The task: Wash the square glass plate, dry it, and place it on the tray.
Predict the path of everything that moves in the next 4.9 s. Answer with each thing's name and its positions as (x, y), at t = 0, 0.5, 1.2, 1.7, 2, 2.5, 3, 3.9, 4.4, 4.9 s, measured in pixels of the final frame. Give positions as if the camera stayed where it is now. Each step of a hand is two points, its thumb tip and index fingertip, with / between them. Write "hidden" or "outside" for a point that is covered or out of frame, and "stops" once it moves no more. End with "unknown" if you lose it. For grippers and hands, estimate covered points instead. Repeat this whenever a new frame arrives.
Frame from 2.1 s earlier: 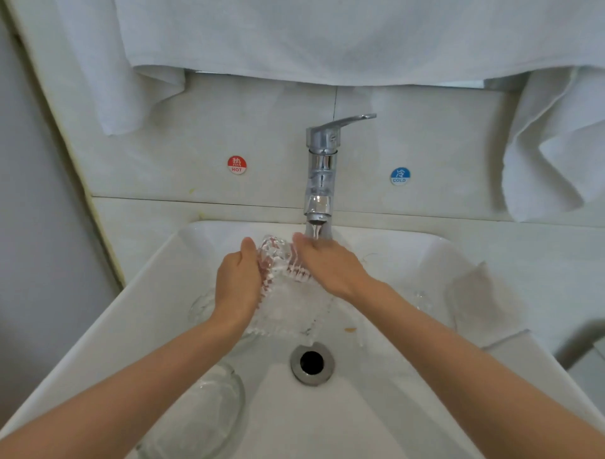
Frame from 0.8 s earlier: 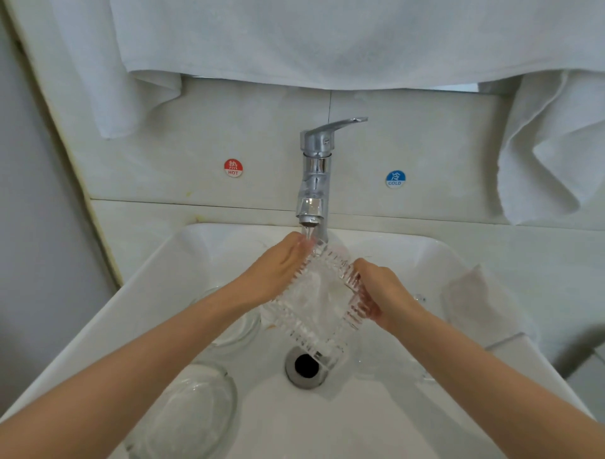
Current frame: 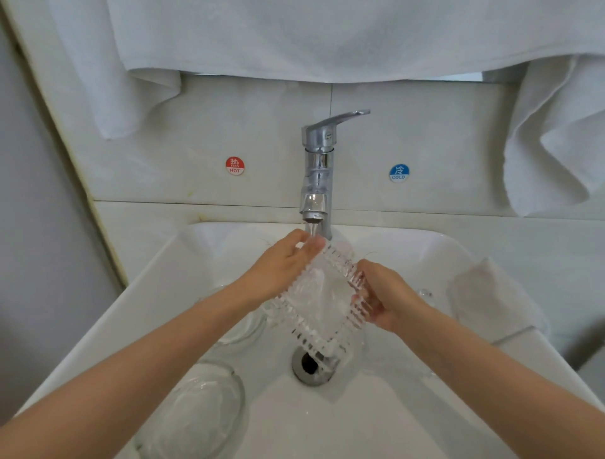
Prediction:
square ribbed glass plate: (320, 299) (321, 296) (326, 296) (329, 291) (327, 296) (332, 280) (329, 269) (331, 281) (324, 277) (323, 286)
left hand: (323, 234)/(324, 235) (319, 249)/(321, 229) (311, 268)/(317, 242) (314, 273)/(317, 243) (318, 253)/(322, 236) (309, 248)/(314, 237) (287, 247)/(291, 244) (307, 255)/(311, 243) (288, 241)/(301, 255) (280, 252)/(295, 268)
right hand: (355, 276)/(358, 281) (357, 275)/(360, 280) (363, 273)/(365, 278) (364, 269)/(365, 273) (360, 271)/(363, 274) (368, 277)/(374, 273) (364, 270)/(367, 277) (372, 241)/(362, 280) (363, 237)/(352, 279) (358, 242)/(348, 285)

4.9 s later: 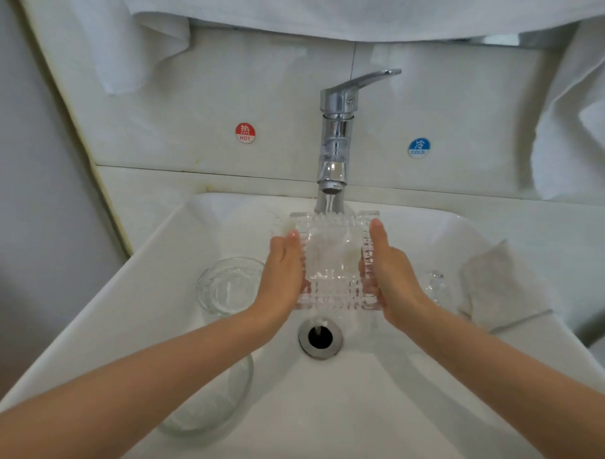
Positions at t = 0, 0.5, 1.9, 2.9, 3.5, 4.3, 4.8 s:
square ribbed glass plate: (335, 261) (326, 269) (321, 273) (308, 246) (320, 247) (325, 252) (325, 255)
left hand: (292, 224)/(306, 242) (299, 220)/(298, 221) (322, 225)/(317, 260) (293, 186)/(291, 223) (285, 194)/(309, 231) (289, 198)/(292, 245) (297, 201)/(309, 250)
right hand: (373, 217)/(362, 261) (362, 222)/(347, 262) (357, 223)/(341, 240) (316, 256)/(316, 238) (298, 264)/(310, 214) (265, 305)/(278, 245) (305, 248)/(324, 195)

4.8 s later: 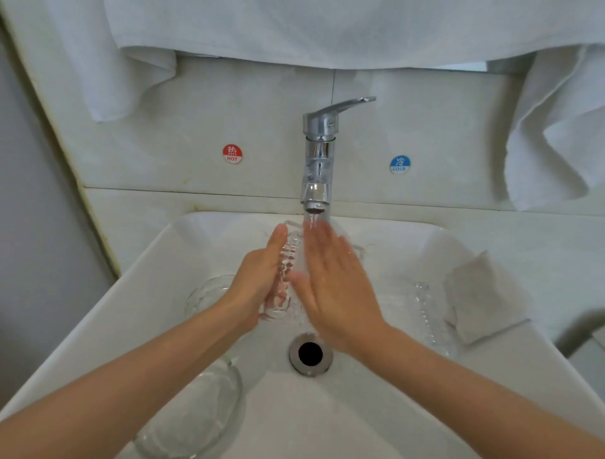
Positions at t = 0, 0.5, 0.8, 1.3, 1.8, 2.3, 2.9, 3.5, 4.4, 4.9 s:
square ribbed glass plate: (312, 272) (312, 274) (317, 280) (323, 288) (321, 286) (318, 287) (330, 285) (324, 296) (367, 279) (352, 299)
left hand: (283, 220)/(296, 267) (283, 213)/(303, 260) (288, 218)/(310, 257) (326, 213)/(314, 249) (293, 215)/(298, 244) (364, 140)/(375, 78) (254, 168)/(265, 154) (318, 291)/(334, 296) (308, 311)/(373, 238) (327, 345)/(345, 293)
right hand: (290, 267)/(308, 214) (321, 247)/(335, 209) (327, 226)/(325, 252) (354, 236)/(344, 267) (355, 236)/(343, 267) (360, 230)/(366, 267) (362, 244)/(356, 267) (368, 247)/(376, 274) (363, 280)/(359, 264) (377, 301)/(364, 287)

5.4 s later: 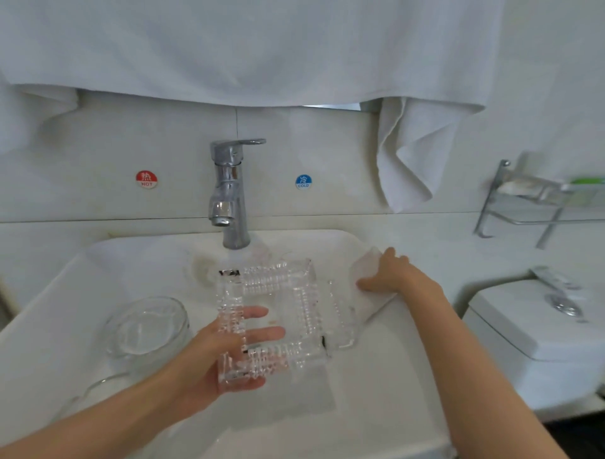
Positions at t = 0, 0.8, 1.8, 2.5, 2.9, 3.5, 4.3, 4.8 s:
square ribbed glass plate: (271, 320) (277, 322) (262, 298) (270, 327) (262, 323) (261, 325) (256, 308) (252, 311)
small white cloth: (372, 282) (268, 257) (300, 256) (274, 282) (254, 258) (247, 269) (298, 259) (284, 274)
left hand: (254, 370)/(275, 318) (239, 326)/(255, 312) (223, 301)/(236, 289) (244, 313)/(254, 298) (226, 308)/(236, 307) (226, 313)/(238, 309) (222, 286)/(218, 262) (220, 290)/(226, 300)
right hand: (359, 282)/(390, 250) (267, 272)/(261, 240) (279, 272)/(294, 244) (266, 280)/(252, 260) (240, 300)/(250, 227) (217, 308)/(230, 250) (280, 277)/(287, 255) (267, 301)/(282, 261)

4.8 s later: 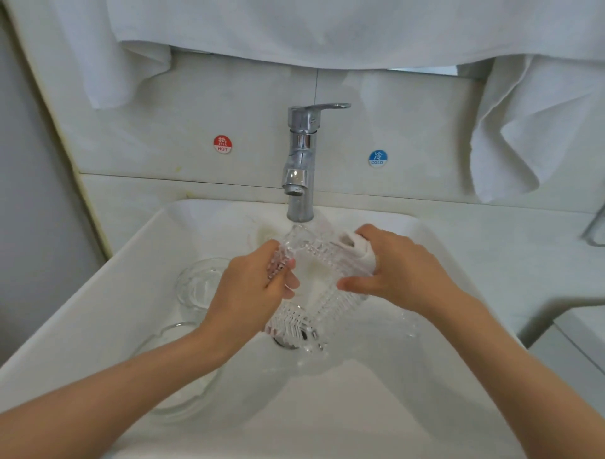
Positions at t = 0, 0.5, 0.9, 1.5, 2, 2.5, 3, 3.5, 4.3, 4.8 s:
square ribbed glass plate: (316, 286) (316, 299) (304, 269) (312, 306) (306, 306) (308, 283) (318, 289) (300, 279) (317, 271) (303, 280)
small white cloth: (354, 253) (328, 236) (365, 242) (318, 246) (309, 249) (367, 237) (370, 236) (316, 276) (350, 256) (309, 273)
left hand: (286, 260)/(291, 271) (291, 263)/(295, 276) (272, 238)/(281, 250) (306, 263)/(311, 264) (299, 266)/(303, 271) (306, 256)/(300, 250) (299, 313)/(329, 259) (298, 309)/(322, 262) (305, 300)/(306, 250) (296, 305)/(302, 249)
right hand: (332, 279)/(349, 240) (316, 256)/(325, 209) (332, 251)/(353, 224) (304, 266)/(299, 219) (292, 272)/(299, 219) (338, 241)/(350, 224) (346, 239)/(377, 208) (311, 307)/(321, 259) (328, 260)/(334, 254) (285, 280)/(300, 258)

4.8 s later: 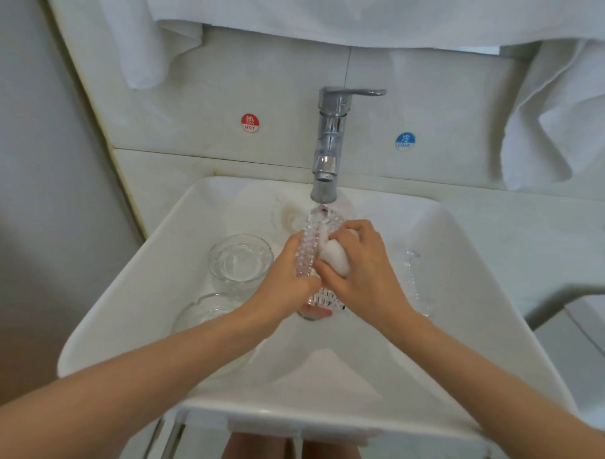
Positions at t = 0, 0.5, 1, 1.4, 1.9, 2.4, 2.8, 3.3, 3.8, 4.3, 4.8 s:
square ribbed glass plate: (329, 262) (328, 257) (333, 260) (337, 260) (334, 252) (328, 246) (333, 252) (325, 252) (327, 248) (329, 253) (321, 246)
small white cloth: (335, 256) (344, 239) (343, 243) (344, 272) (318, 248) (299, 262) (405, 226) (318, 250) (350, 288) (346, 300) (326, 267)
left hand: (321, 284)/(328, 233) (322, 281)/(326, 232) (319, 280)/(327, 238) (324, 277)/(335, 234) (311, 278)/(326, 231) (303, 221)/(331, 239) (308, 264)/(323, 233) (302, 269)/(318, 235) (301, 265)/(315, 222) (312, 261)/(318, 217) (315, 254)/(310, 212)
right hand: (313, 261)/(325, 240) (328, 240)/(342, 222) (335, 240)/(340, 245) (340, 272)/(332, 264) (306, 263)/(314, 226) (293, 268)/(296, 265) (336, 250)/(311, 239) (324, 261)/(311, 233) (328, 259)/(349, 267) (320, 272)/(340, 282) (361, 292)/(340, 275)

